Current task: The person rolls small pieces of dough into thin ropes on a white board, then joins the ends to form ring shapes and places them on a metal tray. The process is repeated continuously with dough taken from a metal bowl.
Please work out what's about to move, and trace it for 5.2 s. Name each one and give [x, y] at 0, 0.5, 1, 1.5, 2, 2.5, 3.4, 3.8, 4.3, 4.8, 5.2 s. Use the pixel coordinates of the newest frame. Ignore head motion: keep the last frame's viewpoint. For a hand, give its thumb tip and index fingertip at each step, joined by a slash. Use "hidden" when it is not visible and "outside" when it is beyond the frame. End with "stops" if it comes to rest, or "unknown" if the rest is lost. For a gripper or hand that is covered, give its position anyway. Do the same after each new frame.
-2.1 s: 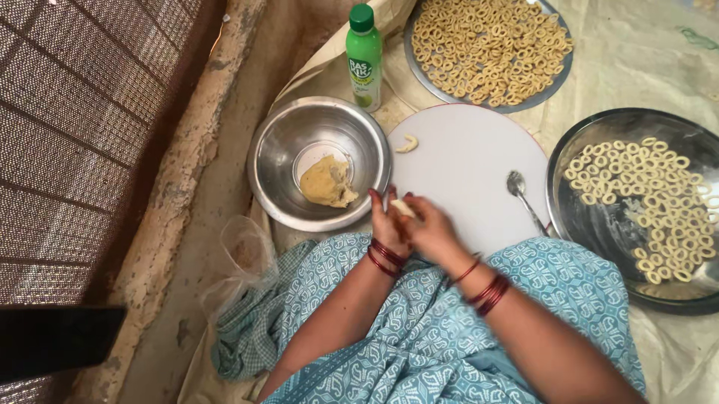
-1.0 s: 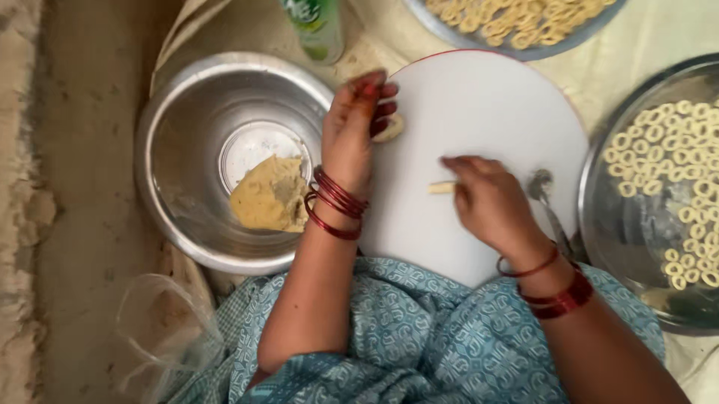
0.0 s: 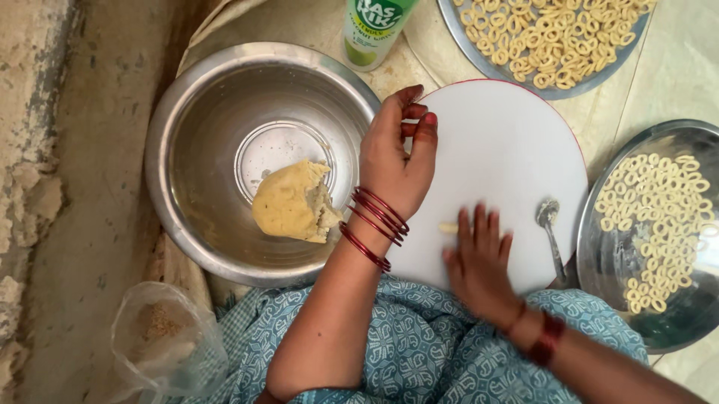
dough rope: [463, 228] [473, 148] [476, 236] [505, 168] [459, 235] [463, 201] [469, 251] [469, 251] [460, 256] [482, 186] [463, 256]
metal spoon: [553, 236] [553, 236] [553, 236] [553, 236] [553, 236] [553, 236] [562, 221] [553, 228] [448, 183] [380, 135] [348, 157]
left hand: [430, 116]/[419, 90] [432, 110]/[420, 80] [451, 115]/[440, 89] [439, 106]/[427, 81] [449, 116]/[442, 92] [454, 109]/[446, 86] [460, 110]/[450, 83] [498, 163]/[485, 148] [449, 119]/[456, 123] [395, 112]/[367, 72] [341, 156]/[335, 120]
right hand: [446, 249]/[466, 207] [485, 83]/[532, 56] [416, 264]/[436, 221] [475, 99]/[517, 73] [452, 252]/[482, 215] [471, 191]/[505, 160] [527, 248]/[549, 218] [543, 240]/[552, 237] [467, 267]/[500, 239] [511, 135]/[561, 125] [466, 261]/[487, 218]

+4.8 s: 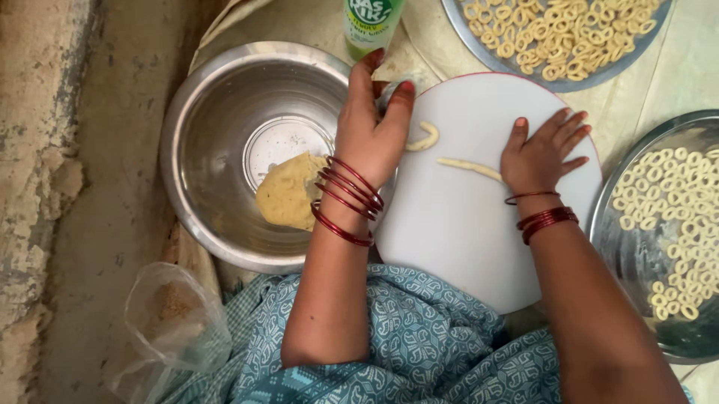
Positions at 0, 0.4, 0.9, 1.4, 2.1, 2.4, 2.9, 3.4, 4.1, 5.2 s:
dough rope: [489, 172] [470, 238] [478, 223] [489, 191] [491, 204] [490, 170] [483, 242] [498, 196] [478, 241] [473, 225]
metal spoon: [388, 101] [358, 130] [336, 152] [329, 173] stops
left hand: [403, 91]/[377, 54] [353, 137]/[347, 104] [383, 152]/[367, 139] [410, 128]/[372, 136] [421, 134]/[382, 123] [421, 134]/[386, 126] [434, 137]/[398, 128] [434, 136]/[398, 124] [442, 144]/[407, 126] [443, 150]/[414, 122]
right hand: [518, 122]/[568, 112] [473, 243]/[494, 202] [487, 210]/[528, 184] [499, 166]/[529, 132] [448, 183]/[483, 146] [461, 107]/[499, 71] [450, 265]/[470, 222] [458, 135]/[499, 108] [475, 242]/[497, 200] [426, 228]/[456, 188]

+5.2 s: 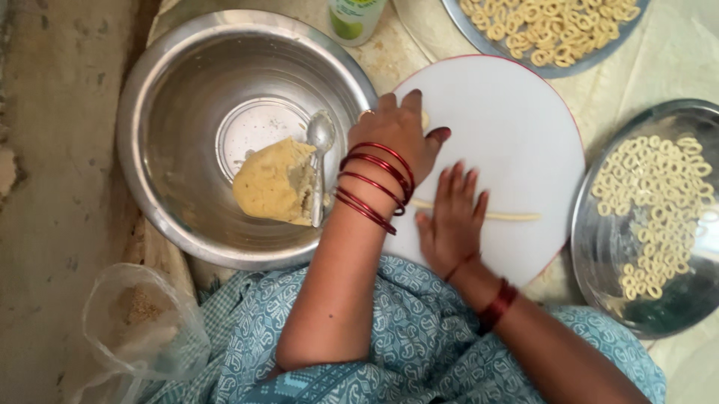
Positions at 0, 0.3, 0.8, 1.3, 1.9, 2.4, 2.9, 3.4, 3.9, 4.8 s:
dough rope: [474, 213] [467, 220] [490, 160] [465, 219] [466, 222] [457, 211] [463, 202] [457, 212] [468, 182] [469, 178]
left hand: [445, 132]/[412, 100] [446, 134]/[412, 102] [444, 136]/[412, 105] [446, 140]/[413, 111] [442, 142]/[411, 112] [446, 142]/[415, 110] [449, 142]/[417, 110] [450, 139]/[417, 108] [445, 133]/[412, 110] [383, 111]/[335, 70]
right hand: [419, 213]/[451, 171] [485, 228]/[515, 188] [522, 103]/[558, 72] [505, 228]/[510, 188] [571, 186]/[612, 166] [495, 187]/[525, 151] [492, 190]/[509, 149] [451, 211]/[478, 171] [459, 150]/[485, 105] [436, 107]/[482, 68]

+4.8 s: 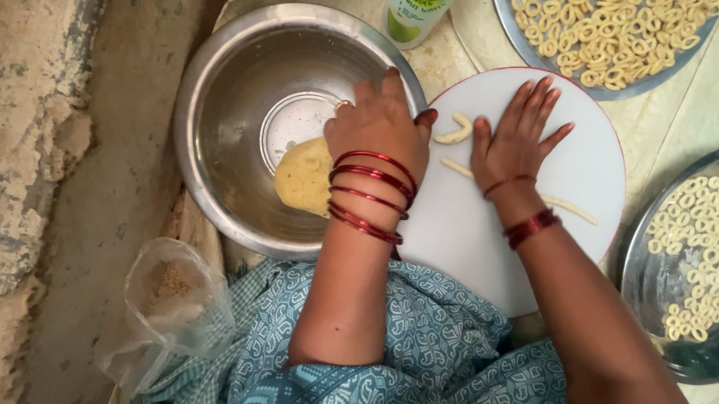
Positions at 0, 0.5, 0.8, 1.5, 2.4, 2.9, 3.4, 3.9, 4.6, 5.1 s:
dough rope: [515, 192] [487, 241] [490, 229] [486, 240] [520, 191] [500, 232] [516, 194] [521, 198] [524, 154] [527, 216]
left hand: [434, 117]/[392, 72] [456, 124]/[418, 93] [459, 129]/[423, 89] [466, 132]/[430, 99] [469, 135]/[435, 100] [468, 139]/[434, 100] [472, 141]/[439, 103] [476, 143]/[442, 107] [474, 141]/[438, 107] [478, 145]/[441, 113]
right hand: [481, 118]/[533, 85] [447, 245]/[472, 204] [432, 185]/[478, 149] [462, 209]/[492, 171] [556, 106]/[603, 81] [462, 225]/[486, 186] [512, 118]/[539, 84] [539, 208]/[553, 173] [554, 120]/[588, 86] [601, 237]/[627, 199]

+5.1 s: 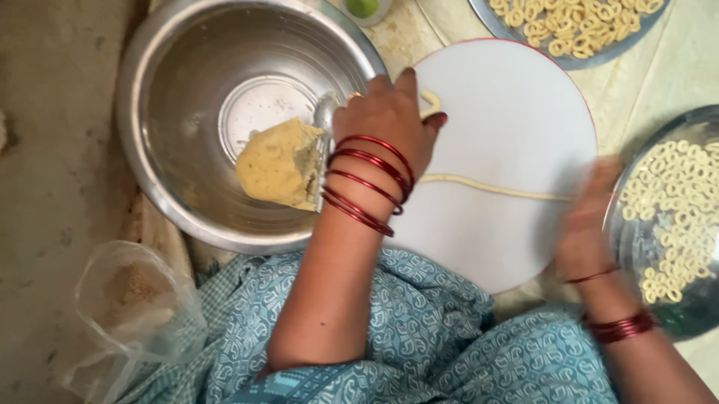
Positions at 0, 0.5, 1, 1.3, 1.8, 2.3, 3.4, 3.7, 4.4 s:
dough rope: [494, 189] [493, 179] [484, 163] [474, 188] [487, 156] [468, 204] [457, 211] [463, 201] [463, 206]
left hand: [441, 118]/[402, 86] [442, 113]/[404, 80] [441, 113]/[402, 80] [443, 114]/[405, 85] [445, 113]/[410, 83] [447, 113]/[410, 80] [445, 112]/[408, 85] [446, 117]/[411, 85] [451, 119]/[415, 77]
right hand: [569, 204]/[593, 164] [532, 150]/[559, 115] [528, 146]/[552, 108] [532, 182]/[572, 140] [451, 89]/[507, 53] [434, 215]/[460, 172] [374, 222]/[401, 173] [408, 141]/[446, 106] [381, 205]/[420, 153]

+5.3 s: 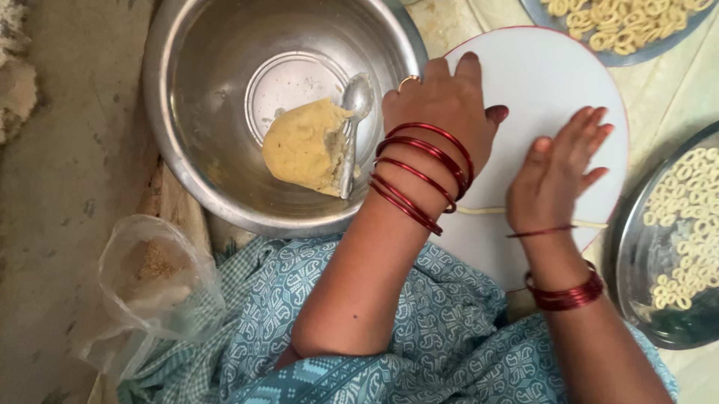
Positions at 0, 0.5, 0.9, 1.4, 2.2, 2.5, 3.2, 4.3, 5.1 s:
dough rope: [497, 211] [518, 195] [519, 183] [498, 215] [518, 158] [518, 166] [529, 170] [530, 170] [625, 179]
left hand: [501, 110]/[461, 76] [498, 115]/[465, 70] [499, 111]/[462, 69] [502, 108]/[463, 67] [487, 106]/[459, 68] [494, 105]/[457, 66] [495, 101]/[457, 68] [493, 151]/[479, 149] [525, 176]/[519, 173]
right hand: [533, 144]/[582, 115] [445, 160]/[490, 113] [445, 145]/[498, 98] [620, 195]/[654, 170] [509, 62]/[560, 23] [434, 138]/[480, 95] [488, 96]/[531, 55] [513, 180]/[514, 168] [541, 173]/[551, 161]

